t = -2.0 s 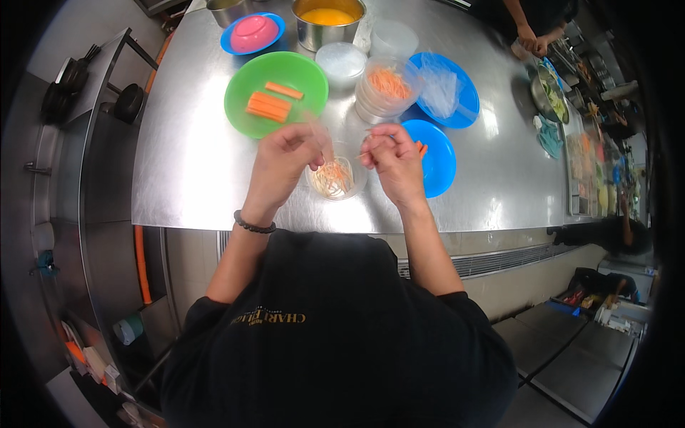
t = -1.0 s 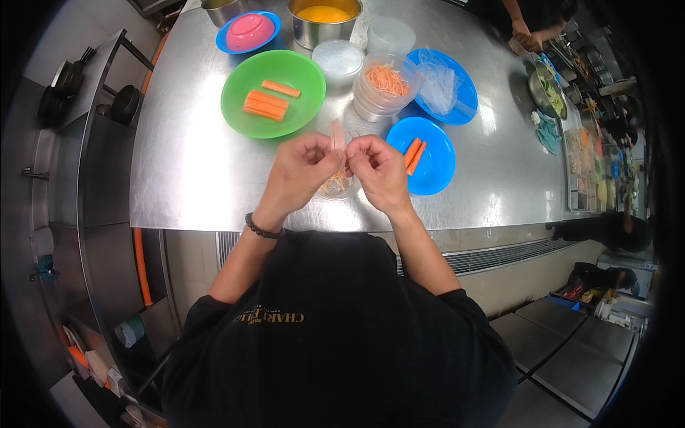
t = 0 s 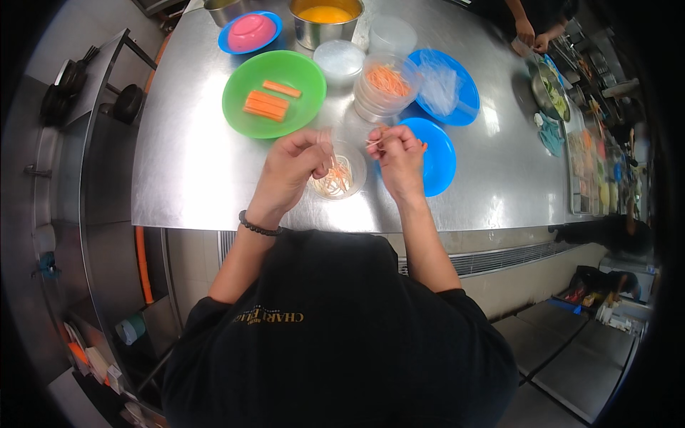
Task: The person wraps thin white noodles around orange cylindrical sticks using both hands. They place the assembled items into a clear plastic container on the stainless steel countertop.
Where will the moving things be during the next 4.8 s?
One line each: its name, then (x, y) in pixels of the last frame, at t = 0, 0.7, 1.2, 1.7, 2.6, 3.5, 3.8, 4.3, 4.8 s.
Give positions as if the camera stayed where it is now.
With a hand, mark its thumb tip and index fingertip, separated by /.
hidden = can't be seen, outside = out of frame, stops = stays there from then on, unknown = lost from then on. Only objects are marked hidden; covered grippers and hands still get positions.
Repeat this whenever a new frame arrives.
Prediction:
thin pink crab stick strip: (326, 148) (306, 149) (298, 150) (314, 144) (335, 150) (339, 145) (336, 153) (333, 149) (340, 143)
left hand: (326, 147)/(329, 149) (304, 154)/(306, 153) (299, 156)/(298, 153) (315, 150)/(318, 151) (334, 157)/(337, 154) (337, 156)/(339, 154) (334, 151)/(337, 153) (329, 154)/(333, 153) (340, 161)/(340, 155)
right hand: (380, 140)/(377, 136) (393, 130)/(392, 128) (349, 177)/(343, 175) (337, 164)/(337, 158) (347, 151)/(349, 148) (351, 153)/(349, 150) (356, 147)/(354, 144) (363, 141)/(361, 136) (347, 154)/(343, 150)

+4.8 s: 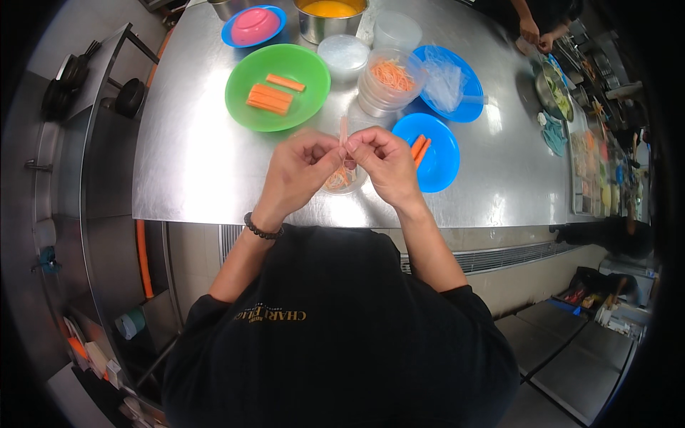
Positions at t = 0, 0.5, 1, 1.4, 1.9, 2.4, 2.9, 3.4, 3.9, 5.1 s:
thin pink crab stick strip: (344, 137) (332, 145) (346, 143) (341, 143) (332, 147) (305, 152) (333, 149) (336, 155) (335, 151) hidden
left hand: (344, 154)/(343, 149) (328, 146)/(328, 146) (345, 147)/(346, 146) (338, 144)/(340, 148) (327, 143)/(332, 146) (298, 147)/(303, 148) (326, 153)/(328, 153) (332, 159)/(334, 156) (332, 157)/(332, 153) (311, 167)/(306, 162)
right hand: (351, 147)/(347, 143) (366, 133)/(360, 135) (355, 142)/(349, 143) (350, 143)/(346, 141) (339, 149)/(335, 145) (347, 163)/(343, 155) (347, 148)/(345, 143) (343, 155)/(339, 151) (342, 151)/(339, 152) (363, 163)/(361, 156)

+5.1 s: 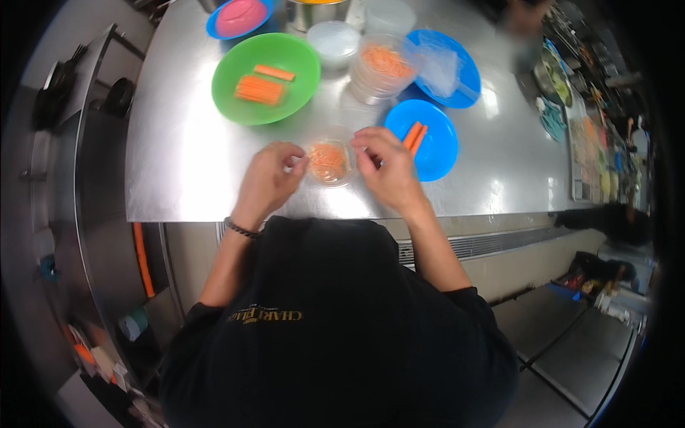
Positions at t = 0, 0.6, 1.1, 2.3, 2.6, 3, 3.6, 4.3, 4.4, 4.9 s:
orange and white crab stick: (417, 141) (429, 134) (342, 136) (345, 144) (342, 143) (310, 154) (297, 154) (310, 152) (305, 153) (292, 137)
clear plastic wrapper: hidden hidden hidden (342, 144) (348, 143) (463, 59) (448, 55) (426, 54) (426, 52) hidden
left hand: (305, 160)/(299, 154) (334, 156)/(334, 154) (336, 140)/(333, 127) (343, 144)/(342, 135) (335, 132)/(350, 130) (321, 148)/(327, 147) (288, 145)/(302, 141) (308, 149)/(319, 142) (304, 150)/(315, 142) (287, 133)/(290, 123)
right hand: (359, 154)/(357, 146) (429, 132)/(426, 127) (351, 129)/(348, 113) (349, 143)/(345, 138) (344, 149)/(353, 151) (466, 56)/(474, 55) (457, 58)/(454, 53) (426, 60)/(426, 63) (427, 57)/(427, 60) (337, 162)/(332, 157)

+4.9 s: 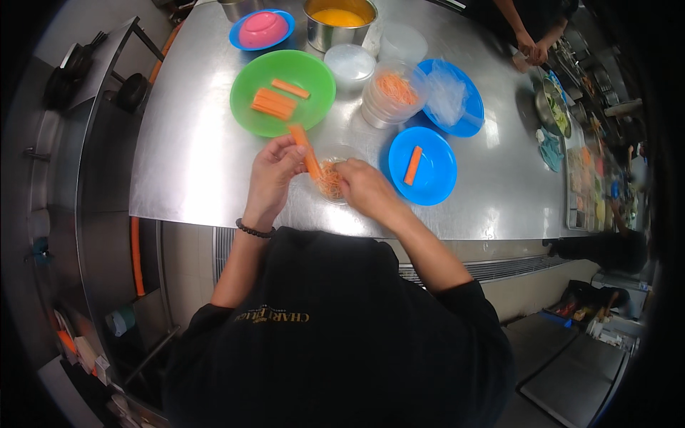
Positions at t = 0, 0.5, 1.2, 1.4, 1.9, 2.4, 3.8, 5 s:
orange and white crab stick: (306, 152) (329, 164) (342, 164) (339, 164) (337, 166) (333, 150) (348, 159) (344, 164)
left hand: (300, 148)/(303, 139) (322, 157)/(327, 145) (330, 155)/(340, 151) (337, 161)/(345, 150) (338, 162)/(343, 148) (325, 158)/(329, 141) (345, 151)/(354, 143) (334, 159)/(342, 147)
right hand: (343, 180)/(339, 175) (328, 169)/(333, 163) (351, 160)/(347, 146) (350, 159)/(346, 146) (349, 164)/(345, 146) (342, 165)/(334, 162) (355, 157)/(352, 157) (363, 156)/(353, 156)

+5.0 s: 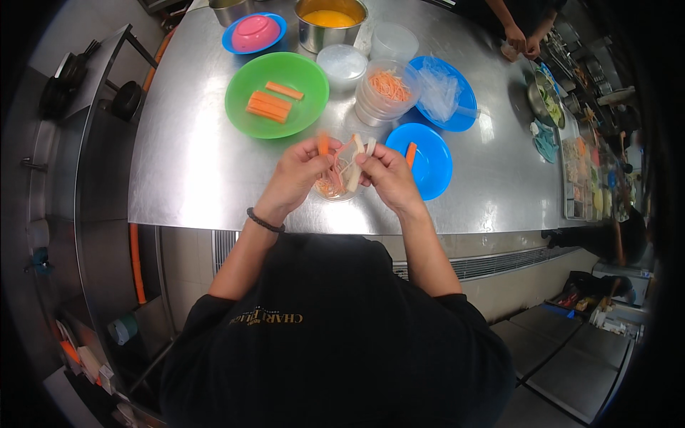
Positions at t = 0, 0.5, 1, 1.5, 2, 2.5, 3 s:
orange and white crab stick: (340, 164) (363, 161) (345, 160) stops
left hand: (331, 159)/(338, 147) (306, 150)/(323, 143) (341, 162)/(343, 159) (342, 163)/(343, 154) (338, 163)/(335, 158) (335, 161)/(332, 163) (335, 161)/(331, 163)
right hand: (359, 155)/(350, 155) (372, 161)/(358, 148) (354, 163)/(352, 161) (351, 161)/(351, 153) (348, 161)/(346, 159) (348, 159)/(345, 158) (353, 154)/(351, 158)

